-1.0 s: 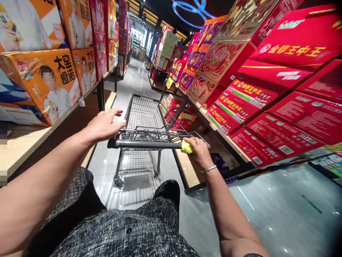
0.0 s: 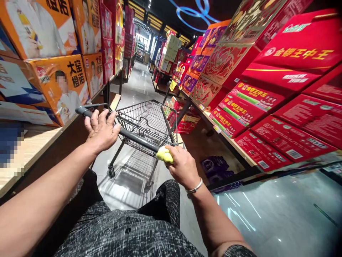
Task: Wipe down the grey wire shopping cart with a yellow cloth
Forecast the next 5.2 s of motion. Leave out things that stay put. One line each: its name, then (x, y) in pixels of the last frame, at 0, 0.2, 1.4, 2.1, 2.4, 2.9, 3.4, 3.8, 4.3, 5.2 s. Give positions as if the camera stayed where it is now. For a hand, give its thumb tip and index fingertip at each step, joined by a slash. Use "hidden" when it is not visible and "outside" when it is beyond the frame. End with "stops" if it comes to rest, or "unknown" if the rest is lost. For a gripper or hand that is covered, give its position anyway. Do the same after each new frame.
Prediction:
grey wire shopping cart: (142, 132) (141, 126) (144, 129) (156, 129) (155, 131) (157, 141) (147, 140) (142, 135) (141, 131) (139, 128)
yellow cloth: (165, 154) (164, 155) (172, 128) (153, 135) (151, 135) (141, 134) (127, 112) (131, 146) (130, 111) (141, 112)
left hand: (124, 127)/(123, 116) (149, 147)/(150, 134) (127, 149)/(126, 148) (137, 133)/(128, 131) (136, 131)/(125, 127) (124, 122)/(118, 120) (104, 113)/(105, 113) (96, 109)/(99, 109) (96, 106)/(99, 106) (99, 104)/(103, 106)
right hand: (168, 160)/(164, 148) (158, 159)/(156, 147) (167, 128)/(167, 126) (150, 133)/(153, 128) (148, 141)/(146, 136) (142, 140)/(139, 136) (128, 120)/(128, 105) (134, 146)/(132, 146) (132, 115)/(130, 111) (143, 114)/(141, 110)

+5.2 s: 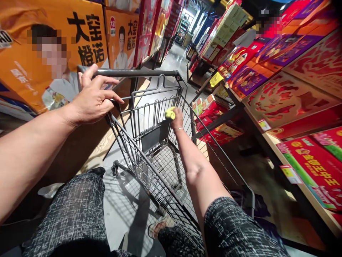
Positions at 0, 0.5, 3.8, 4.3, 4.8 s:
grey wire shopping cart: (166, 150) (168, 147) (168, 140) (167, 142) (167, 146)
yellow cloth: (170, 114) (176, 122) hidden (155, 168) (196, 149)
left hand: (113, 101)/(119, 104) (145, 120)/(147, 110) (159, 134)/(163, 118) (154, 136)/(158, 121) (149, 133)/(153, 123)
right hand: (172, 117)/(171, 111) (182, 124)/(178, 122) unknown

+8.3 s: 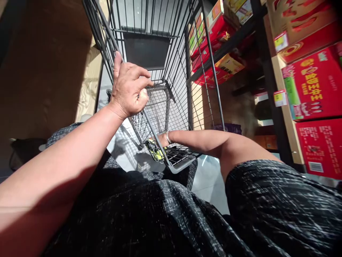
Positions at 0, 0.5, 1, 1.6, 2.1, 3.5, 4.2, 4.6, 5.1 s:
grey wire shopping cart: (158, 86) (163, 77) (167, 80) (186, 92) (193, 107) (262, 187) (275, 233) (285, 223) (266, 193)
yellow cloth: hidden hidden (185, 133) (205, 123) (223, 125) (167, 133) (126, 130) (167, 143) (108, 142)
left hand: (149, 90)/(152, 88) (149, 92)/(154, 90) (160, 90)/(161, 92) (200, 122)/(196, 110) (123, 32)/outside unknown

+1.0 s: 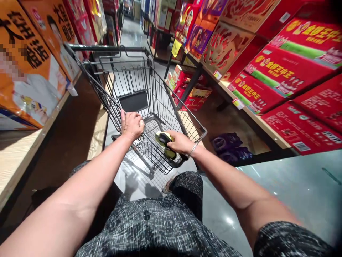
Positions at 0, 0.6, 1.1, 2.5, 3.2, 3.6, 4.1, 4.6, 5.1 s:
grey wire shopping cart: (145, 114) (158, 117) (166, 125) (183, 148) (183, 163) (182, 155) (190, 153) (188, 145) (188, 140)
yellow cloth: (165, 143) (180, 134) (198, 133) (138, 137) (117, 140) (144, 146) (107, 143) (158, 158) (149, 144)
left hand: (142, 121)/(144, 122) (174, 133)/(170, 127) (115, 101)/(105, 82) (101, 147)/(114, 105) (59, 150)/(114, 125) (59, 145)/(115, 126) (56, 146)/(112, 124) (122, 153)/(123, 134) (145, 157)/(143, 125)
right hand: (169, 144)/(162, 139) (182, 140)/(181, 131) (201, 136)/(200, 129) (137, 142)/(129, 135) (120, 157)/(97, 157) (145, 156)/(132, 156) (110, 159)/(91, 162) (157, 166)/(153, 165) (150, 151)/(144, 151)

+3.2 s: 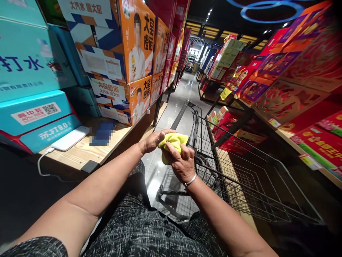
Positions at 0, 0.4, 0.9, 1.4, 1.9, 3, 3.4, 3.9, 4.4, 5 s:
grey wire shopping cart: (224, 171) (225, 165) (231, 170) (229, 167) (230, 164) (207, 159) (205, 156) (206, 155) (210, 153) (210, 150)
yellow cloth: (173, 144) (188, 157) (170, 143) (192, 176) (190, 158) (181, 170) (179, 173) (181, 183) (206, 175) (193, 168)
left hand: (165, 134)/(178, 134) (163, 133)/(179, 135) (160, 133)/(176, 133) (175, 153)/(179, 142) (188, 163)/(193, 141) (162, 136)/(165, 131) (161, 142)/(171, 131) (171, 155)/(184, 148) (187, 167)/(197, 153) (201, 174)/(197, 167)
right hand: (170, 156)/(160, 150) (186, 165)/(178, 160) (167, 154)/(159, 150) (190, 182)/(186, 179) (189, 164)/(185, 161) unknown

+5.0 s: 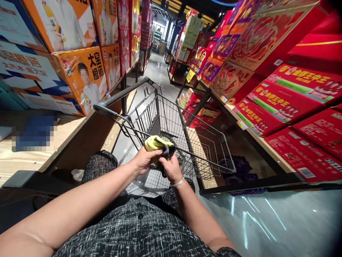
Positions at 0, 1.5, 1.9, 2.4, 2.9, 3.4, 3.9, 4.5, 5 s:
grey wire shopping cart: (171, 128) (167, 129) (165, 123) (161, 121) (163, 120) (162, 120) (161, 116) (163, 115) (162, 113)
yellow cloth: (159, 148) (183, 150) (159, 140) (174, 138) (172, 129) (208, 147) (171, 150) (183, 152) (189, 142)
left hand: (164, 152)/(162, 146) (149, 132)/(136, 132) (143, 124)/(132, 123) (139, 123)/(130, 118) (151, 133)/(155, 123) (162, 133)/(161, 127) (156, 124)/(151, 121) (174, 134)/(175, 127) (175, 138)/(176, 136)
right hand: (160, 156)/(159, 148) (181, 154)/(181, 149) (160, 150)/(153, 148) (176, 144)/(170, 141) (171, 137)/(167, 130) (207, 151)/(207, 144) (171, 154)/(166, 153) (185, 157)/(180, 153) (189, 149)/(186, 140)

